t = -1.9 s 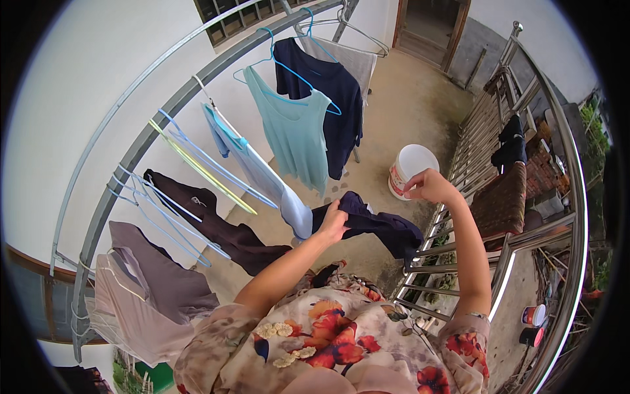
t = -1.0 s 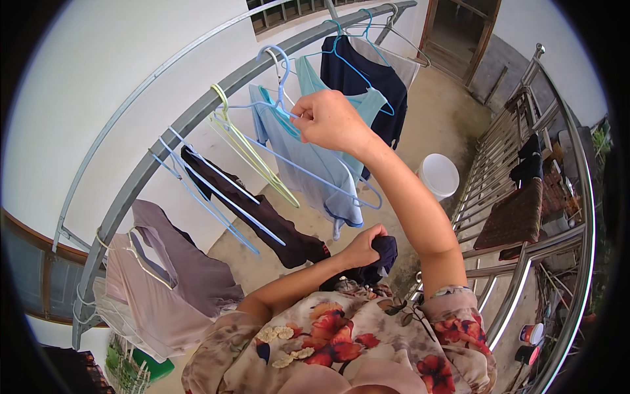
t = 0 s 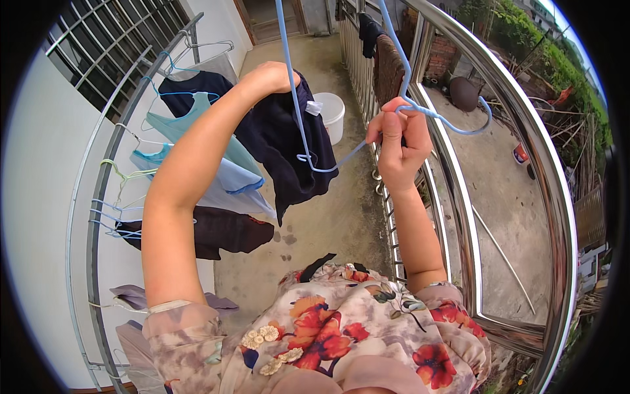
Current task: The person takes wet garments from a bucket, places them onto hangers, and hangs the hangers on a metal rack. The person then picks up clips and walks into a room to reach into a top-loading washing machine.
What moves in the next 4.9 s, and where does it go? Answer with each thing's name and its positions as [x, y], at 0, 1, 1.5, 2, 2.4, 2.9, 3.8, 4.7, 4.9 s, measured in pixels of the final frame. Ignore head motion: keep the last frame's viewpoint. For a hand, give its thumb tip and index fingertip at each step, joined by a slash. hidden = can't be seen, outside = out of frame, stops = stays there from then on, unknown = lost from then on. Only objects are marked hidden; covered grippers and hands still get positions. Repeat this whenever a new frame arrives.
dark navy shorts: [293, 143] [287, 108] [291, 128] [330, 160] [334, 167] [323, 168] [212, 249] [199, 249] [199, 249]
light blue plastic hanger: [354, 84] [298, 71] [302, 83] [307, 117] [295, 121] [321, 89] [124, 232] [120, 245] [120, 245]
left hand: [290, 81]/[285, 82] [251, 11]/[257, 17] [223, 74]/[223, 77] [259, 97]/[257, 93] [264, 115]/[272, 109] [242, 167]/[241, 172] [216, 268]/[217, 265] [142, 253]/[126, 256] [147, 238]/[131, 240]
right hand: [390, 113]/[386, 108] [331, 100]/[332, 105] [347, 103]/[350, 102] [345, 119]/[348, 117] [326, 116]/[331, 114] [354, 90]/[360, 98] [133, 235]/[142, 234] [136, 181]/[143, 159] [147, 210]/[150, 172]

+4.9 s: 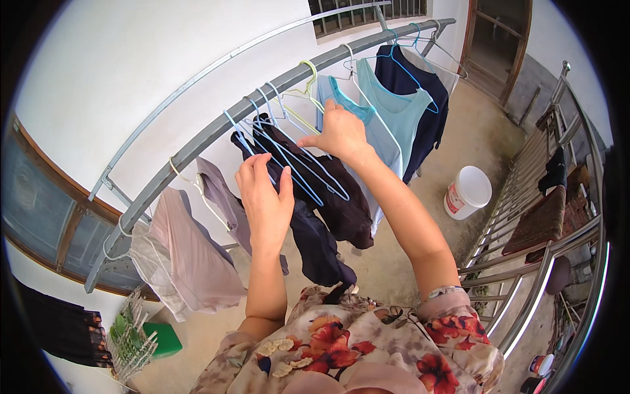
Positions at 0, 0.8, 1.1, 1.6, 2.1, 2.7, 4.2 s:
white plastic bucket: [469, 191] [469, 191] [469, 191] [469, 191] [469, 191] [469, 191] [522, 102]
blue spiky laundry balls: hidden hidden hidden [437, 253] [454, 235] [458, 214] [518, 107]
pair of light blue hangers: [295, 158] [302, 159] [317, 146] [367, 141] hidden hidden hidden
dark brown trousers on a hanger: [335, 192] [338, 172] [343, 178] [343, 178] hidden hidden hidden
left hand: [285, 171]/[267, 157] [290, 127]/[257, 116] [306, 108]/[277, 107] [455, 184]/[459, 180] [424, 232]/[416, 226] [430, 214]/[426, 214] [509, 58]/[510, 60]
right hand: [299, 141]/[330, 113] [319, 111]/[322, 112] [394, 125]/[390, 123] [441, 232]/[435, 240] [459, 223]/[454, 226] [463, 208]/[459, 212] [519, 104]/[517, 104]

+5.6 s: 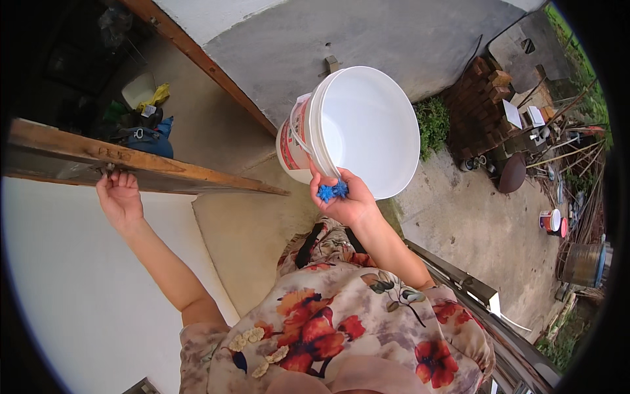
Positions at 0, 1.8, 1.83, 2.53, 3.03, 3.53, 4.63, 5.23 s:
white plastic bucket: [352, 133] [169, 82] [167, 82] [167, 81] [170, 85] [165, 86] [191, 48] [199, 37]
blue spiky laundry balls: [333, 190] [165, 97] [164, 98] [170, 86] [173, 90] hidden [194, 48] [197, 36]
wood-framed screen door: [138, 167] [91, 202] [90, 198] [75, 154] [71, 142] [79, 124] stops
left hand: [105, 174]/[110, 178] [163, 174]/[175, 179] [162, 171]/[173, 176] [177, 133]/[188, 138] [190, 125]/[201, 128] [203, 113]/[213, 116] [150, 109]/[152, 113] [148, 95]/[148, 98]
right hand: [335, 169]/[319, 166] [165, 95]/[164, 94] [163, 94]/[163, 92] [168, 84]/[167, 84] [170, 87]/[172, 88] [167, 87]/[167, 87] [193, 46]/[193, 45] [197, 35]/[197, 36]

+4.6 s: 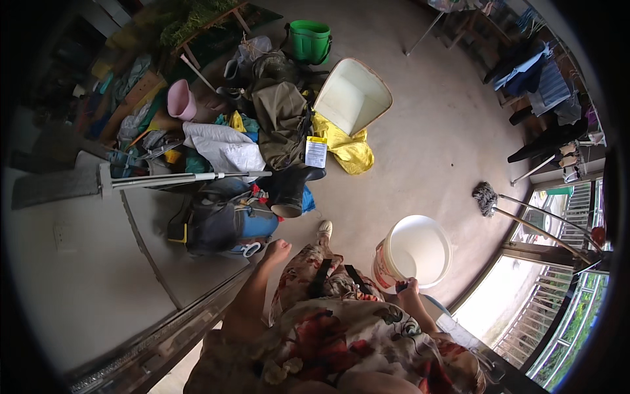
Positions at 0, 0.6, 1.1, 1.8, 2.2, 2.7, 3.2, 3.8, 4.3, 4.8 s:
white plastic bucket: [413, 253] [437, 243] [430, 223] [427, 206] [430, 203] [425, 196] [428, 171] [427, 163] [433, 165] [439, 162]
blue spiky laundry balls: [402, 286] [427, 277] [427, 256] [432, 241] [432, 237] [433, 233] [439, 209] hidden hidden hidden
yellow seed packet: [316, 152] [316, 152] [316, 152] [316, 152] [315, 151] [315, 122] [280, 124] [196, 206] [190, 229] [188, 227]
left hand: [290, 245]/[287, 247] [331, 170]/[326, 166] [316, 152]/[318, 140] [309, 184]/[304, 184] [320, 166]/[305, 160] [318, 143]/[311, 140] [283, 146]/[278, 143] [210, 231]/[207, 227] [199, 244]/[203, 245] [204, 238]/[206, 238]
right hand: [408, 278]/[409, 280] [431, 269]/[429, 269] [430, 248]/[426, 249] [433, 231]/[429, 233] [434, 228]/[435, 230] [434, 223]/[430, 224] [440, 197]/[438, 200] [438, 185]/[436, 188] [440, 188]/[437, 190] [442, 179]/[439, 181]

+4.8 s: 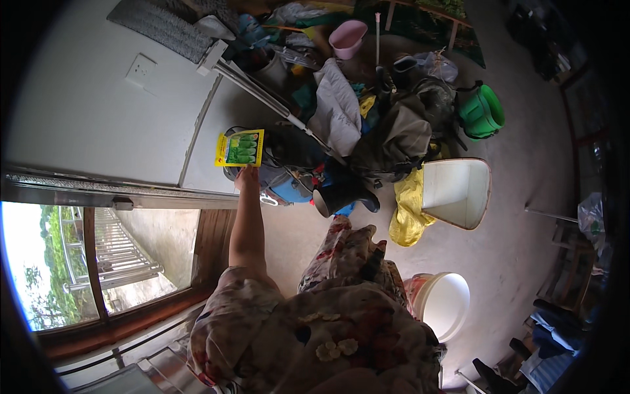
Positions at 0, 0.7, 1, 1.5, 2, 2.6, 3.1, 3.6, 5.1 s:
white plastic bucket: [438, 305] [447, 304] [469, 314] [520, 275] [565, 188] [567, 125] [546, 60] [537, 29] outside
blue spiky laundry balls: hidden [424, 328] [438, 337] [507, 285] [554, 226] [566, 151] [553, 84] hidden outside
left hand: [245, 161]/[246, 162] [295, 183]/[299, 195] [378, 225]/[374, 231] [436, 246]/[426, 248] [486, 215]/[476, 220] [516, 136]/[516, 139] [505, 93]/[508, 95] [509, 22]/[512, 27] outside
right hand: [425, 316]/[422, 315] [435, 325]/[433, 324] [450, 334]/[448, 333] [504, 301]/[500, 303] [559, 217]/[556, 219] [568, 145]/[567, 148] [553, 78]/[552, 80] [545, 44]/[545, 46] outside

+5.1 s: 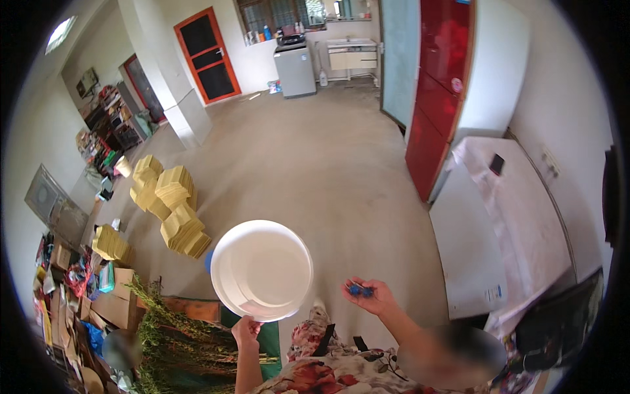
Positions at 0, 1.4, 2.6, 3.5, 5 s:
white plastic bucket: [262, 270] [277, 104] [281, 79] [319, 74] hidden
blue spiky laundry balls: [360, 290] [321, 71] [303, 48] hidden hidden
left hand: [250, 317]/[253, 318] [274, 111]/[274, 114] [282, 81]/[283, 83] [310, 74]/[310, 76] [329, 73]/[329, 75]
right hand: [365, 285]/[355, 279] [324, 69]/[319, 68] [304, 47]/[301, 47] [330, 72]/[334, 74] [351, 78]/[349, 79]

